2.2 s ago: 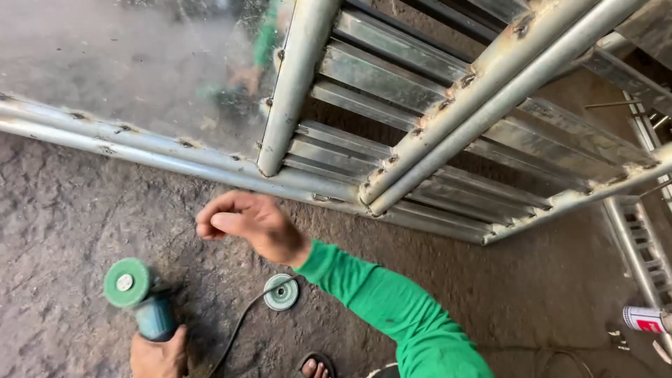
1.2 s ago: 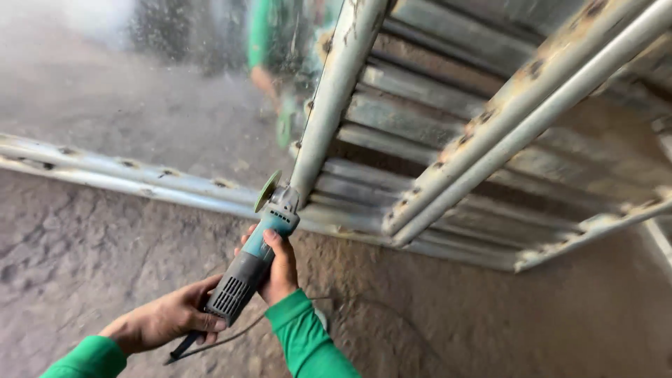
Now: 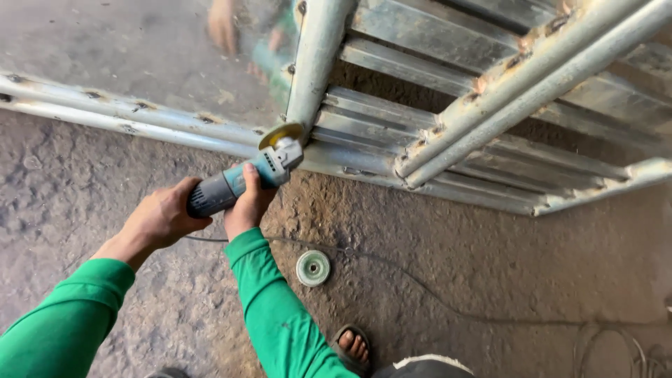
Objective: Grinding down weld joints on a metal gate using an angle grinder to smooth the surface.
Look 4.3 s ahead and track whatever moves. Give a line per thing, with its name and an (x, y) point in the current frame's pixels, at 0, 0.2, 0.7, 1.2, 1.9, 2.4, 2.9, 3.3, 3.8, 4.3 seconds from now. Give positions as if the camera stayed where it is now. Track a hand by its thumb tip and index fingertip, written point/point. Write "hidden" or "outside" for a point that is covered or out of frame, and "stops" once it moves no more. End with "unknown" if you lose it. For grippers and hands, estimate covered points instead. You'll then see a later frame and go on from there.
teal corded angle grinder: (248, 175) (236, 170) (241, 171) (245, 172) (274, 194) (292, 191) (274, 189) (272, 192) (288, 193) (268, 188)
left hand: (209, 222)/(202, 186) (206, 221)/(194, 186) (211, 226)/(199, 193) (207, 223)/(198, 187) (244, 245)/(230, 222) (266, 242)/(247, 221) (244, 238)/(228, 215) (234, 240)/(223, 219) (248, 233)/(239, 221) (221, 223)/(217, 203)
right hand: (246, 162)/(265, 162) (233, 154)/(253, 153) (233, 156)/(260, 153) (234, 159)/(262, 159) (274, 181)/(271, 183) (290, 181)/(285, 180) (277, 179)/(275, 179) (272, 181)/(265, 184) (289, 182)/(281, 181) (272, 178)/(268, 177)

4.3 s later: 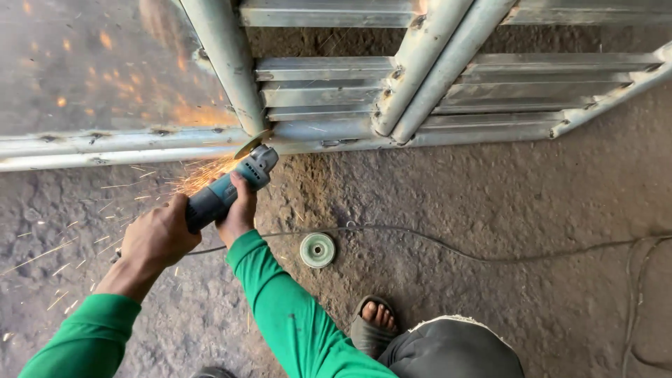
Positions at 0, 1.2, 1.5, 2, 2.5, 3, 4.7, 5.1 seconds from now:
teal corded angle grinder: (232, 186) (204, 191) (219, 198) (221, 193) (232, 195) (222, 197) (203, 173) (224, 183)
left hand: (190, 233)/(183, 213) (159, 241)/(152, 224) (204, 255)/(181, 229) (218, 250)/(194, 229) (233, 253)/(208, 232) (185, 248)/(172, 228) (165, 185)/(151, 174) (180, 186)/(166, 178)
right hand: (232, 175)/(230, 175) (207, 178)/(202, 180) (214, 182)/(228, 185) (201, 176)/(231, 172) (213, 182)/(240, 179) (222, 181)/(217, 184) (232, 161)/(198, 154) (246, 164)/(214, 159)

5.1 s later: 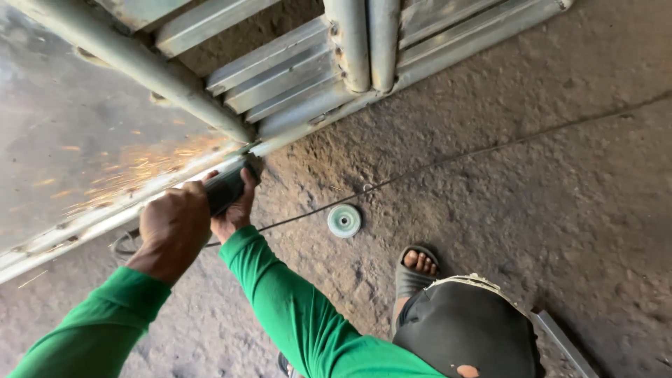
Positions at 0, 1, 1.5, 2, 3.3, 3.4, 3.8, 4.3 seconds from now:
teal corded angle grinder: (228, 185) (195, 190) (202, 182) (204, 185) (204, 179) (191, 175) (200, 195) (202, 172)
left hand: (192, 200)/(180, 198) (193, 242)/(169, 230) (212, 236)/(190, 225) (221, 236)/(197, 227) (221, 235)/(195, 228) (220, 241)/(195, 234) (217, 238)/(196, 230) (222, 230)/(199, 218)
right hand: (238, 161)/(213, 167) (180, 180)/(204, 169) (179, 187)/(208, 164) (185, 188)/(210, 167) (185, 185)/(206, 165) (179, 189)/(204, 168) (180, 184)/(205, 164) (181, 179)/(211, 159)

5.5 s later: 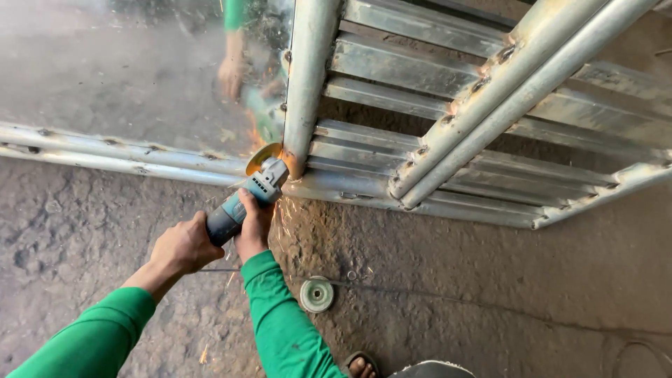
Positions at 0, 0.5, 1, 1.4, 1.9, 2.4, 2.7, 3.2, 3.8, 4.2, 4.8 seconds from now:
teal corded angle grinder: (249, 197) (246, 167) (246, 166) (248, 161) (245, 172) (243, 165) (252, 161) (252, 166) (254, 168) (247, 161) (253, 142)
left hand: (228, 253)/(203, 232) (229, 227)/(204, 199) (231, 227)/(209, 199) (233, 226)/(209, 198) (229, 232)/(204, 206) (231, 238)/(203, 212) (238, 233)/(209, 208) (240, 231)/(210, 205) (240, 235)/(210, 211) (236, 239)/(208, 214) (242, 212)/(211, 184)
right hand: (241, 188)/(259, 183) (228, 155)/(262, 148) (226, 155)/(262, 148) (228, 153)/(264, 144) (228, 160)/(260, 151) (225, 161)/(259, 151) (225, 159)/(257, 147) (231, 153)/(264, 142) (230, 161)/(260, 151) (233, 163)/(265, 151) (226, 118)/(267, 108)

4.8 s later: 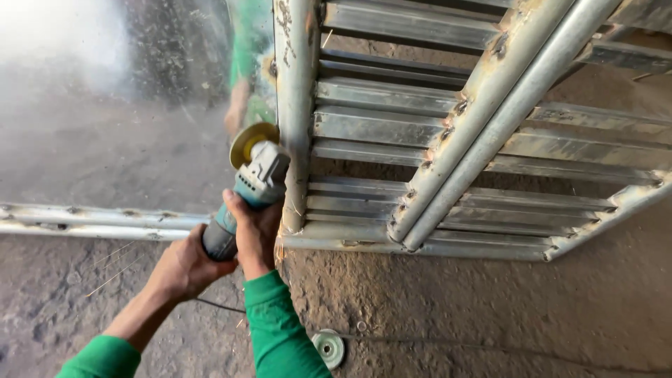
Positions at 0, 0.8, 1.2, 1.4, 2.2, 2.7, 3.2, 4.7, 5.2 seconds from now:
teal corded angle grinder: (249, 196) (250, 191) (245, 184) (243, 183) (247, 189) (227, 191) (229, 180) (223, 120) (227, 128)
left hand: (241, 262)/(214, 238) (241, 259)/(217, 234) (245, 259)/(218, 233) (241, 259)/(212, 234) (241, 260)/(212, 237) (225, 274)/(199, 249) (216, 259)/(204, 225) (218, 203)/(196, 189) (220, 209)/(197, 186)
right hand: (221, 178)/(260, 166) (213, 177)/(253, 166) (220, 173)/(260, 162) (215, 178)/(252, 167) (214, 180)/(251, 166) (188, 189)/(234, 174) (191, 182)/(240, 171) (177, 106)/(236, 87) (184, 116)/(254, 99)

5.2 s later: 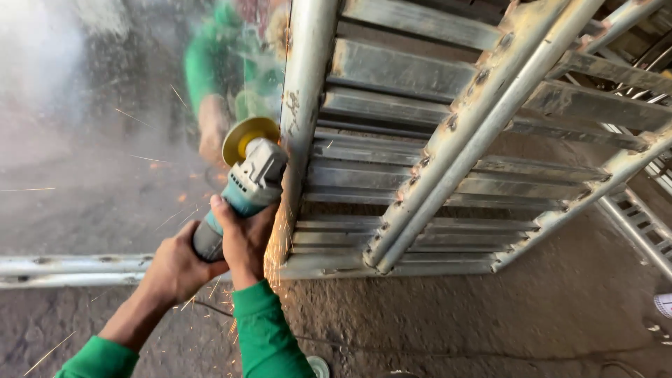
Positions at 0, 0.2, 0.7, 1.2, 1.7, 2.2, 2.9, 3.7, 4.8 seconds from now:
right hand: (218, 195)/(270, 173) (218, 199)/(276, 176) (212, 197)/(247, 177) (218, 187)/(271, 167) (213, 189)/(265, 171) (218, 192)/(267, 171) (230, 200)/(275, 177) (216, 202)/(268, 174) (222, 200)/(256, 172)

